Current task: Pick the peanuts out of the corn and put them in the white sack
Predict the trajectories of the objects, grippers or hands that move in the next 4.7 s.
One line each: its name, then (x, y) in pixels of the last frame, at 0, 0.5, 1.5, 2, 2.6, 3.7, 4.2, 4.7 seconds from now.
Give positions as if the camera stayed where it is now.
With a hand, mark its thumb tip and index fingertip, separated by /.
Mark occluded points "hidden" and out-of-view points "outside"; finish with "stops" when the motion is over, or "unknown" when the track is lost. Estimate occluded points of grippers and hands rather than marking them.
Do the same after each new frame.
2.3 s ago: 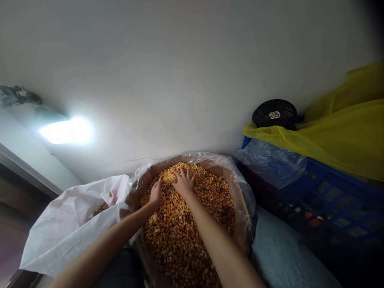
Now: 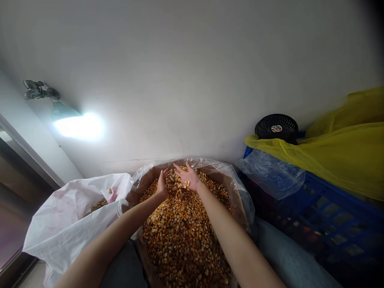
handful of peanuts: hidden hidden hidden hidden (194, 181) hidden (200, 182) (188, 175)
handful of peanuts: hidden hidden (168, 176) hidden hidden hidden hidden (153, 182)
left hand: (162, 171)/(168, 169) (166, 172)/(168, 169) (166, 169)/(170, 173) (174, 178)/(173, 180) (178, 196)/(172, 195) unknown
right hand: (184, 163)/(173, 167) (184, 164)/(182, 171) (182, 188)/(180, 185) (179, 182)/(180, 187) (192, 171)/(191, 179) (188, 191)/(192, 191) (195, 176)/(194, 178) (181, 171)/(182, 173)

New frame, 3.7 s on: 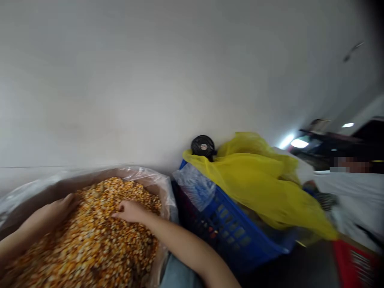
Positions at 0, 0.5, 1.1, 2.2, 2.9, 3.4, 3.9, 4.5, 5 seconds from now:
handful of peanuts: hidden (132, 201) (119, 192) hidden (115, 180) (136, 176) hidden hidden hidden
handful of peanuts: hidden hidden (47, 212) hidden hidden hidden hidden hidden outside
right hand: (114, 215)/(121, 212) (127, 193)/(125, 197) (109, 188)/(111, 190) (103, 185)/(107, 187) (110, 173)/(111, 177) (131, 168)/(130, 173) (131, 209)/(136, 209) (134, 207)/(138, 211) (133, 201)/(136, 203)

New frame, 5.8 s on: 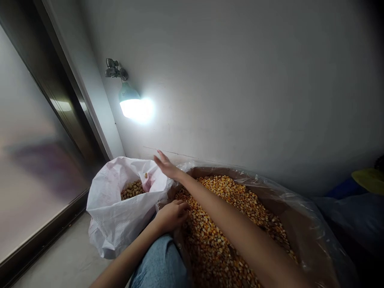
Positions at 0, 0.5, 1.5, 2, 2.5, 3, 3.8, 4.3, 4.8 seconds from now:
handful of peanuts: hidden hidden hidden hidden hidden (283, 245) (284, 219) (280, 217) (276, 215)
left hand: (190, 214)/(192, 210) (195, 220)/(197, 201) (187, 214)/(187, 213) (184, 203)/(185, 204) (193, 194)/(189, 196) (187, 202)/(180, 203) (191, 196)/(192, 198) unknown
right hand: (155, 158)/(158, 151) (231, 252)/(215, 220) (249, 279)/(247, 280) (268, 264)/(270, 267) (267, 283)/(269, 279) (276, 240)/(266, 240) (284, 204)/(273, 210) (267, 222)/(263, 222) (262, 217)/(266, 221)

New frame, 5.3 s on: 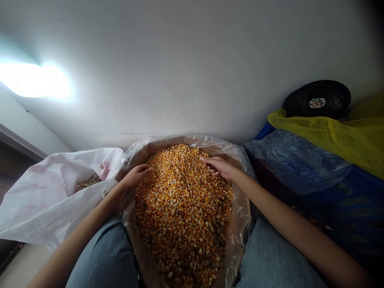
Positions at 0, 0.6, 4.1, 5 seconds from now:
handful of peanuts: (211, 168) hidden hidden (209, 148)
left hand: (152, 170)/(150, 173) (149, 187)/(151, 185) (159, 152)/(161, 151) (156, 144)/(157, 146)
right hand: (203, 160)/(206, 167) (198, 186)/(200, 185) (191, 193)/(190, 195) (203, 141)/(203, 145)

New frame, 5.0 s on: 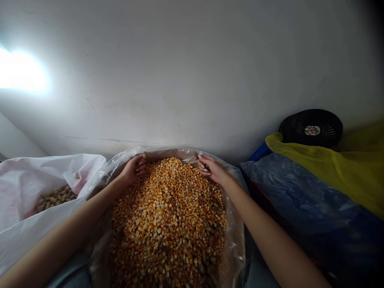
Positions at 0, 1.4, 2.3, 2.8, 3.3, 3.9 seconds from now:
right hand: (198, 158)/(198, 162) (194, 171)/(194, 172) (196, 163)/(192, 166) (204, 177)/(205, 178) (201, 178)/(203, 179) (195, 162)/(196, 166)

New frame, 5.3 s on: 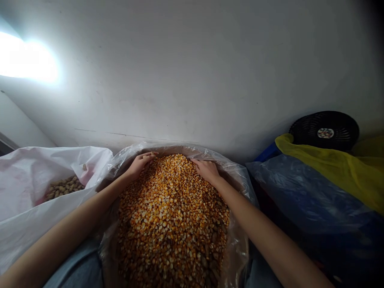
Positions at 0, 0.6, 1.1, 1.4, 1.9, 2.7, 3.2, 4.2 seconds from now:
handful of peanuts: hidden hidden hidden (202, 166) (200, 166) (196, 166) (199, 161) (193, 165)
left hand: (154, 156)/(157, 154) (151, 154)/(154, 155) (151, 152)/(154, 157) (151, 153)/(154, 158) (152, 154)/(155, 159) (152, 154)/(154, 160) (152, 153)/(154, 159) (155, 157)/(156, 163)
right hand: (197, 166)/(191, 160) (196, 168)/(194, 164) (196, 167)/(195, 164) (198, 159)/(196, 160) (194, 163)/(193, 163) (190, 159)/(190, 160) (202, 152)/(197, 155) (192, 169)/(189, 165)

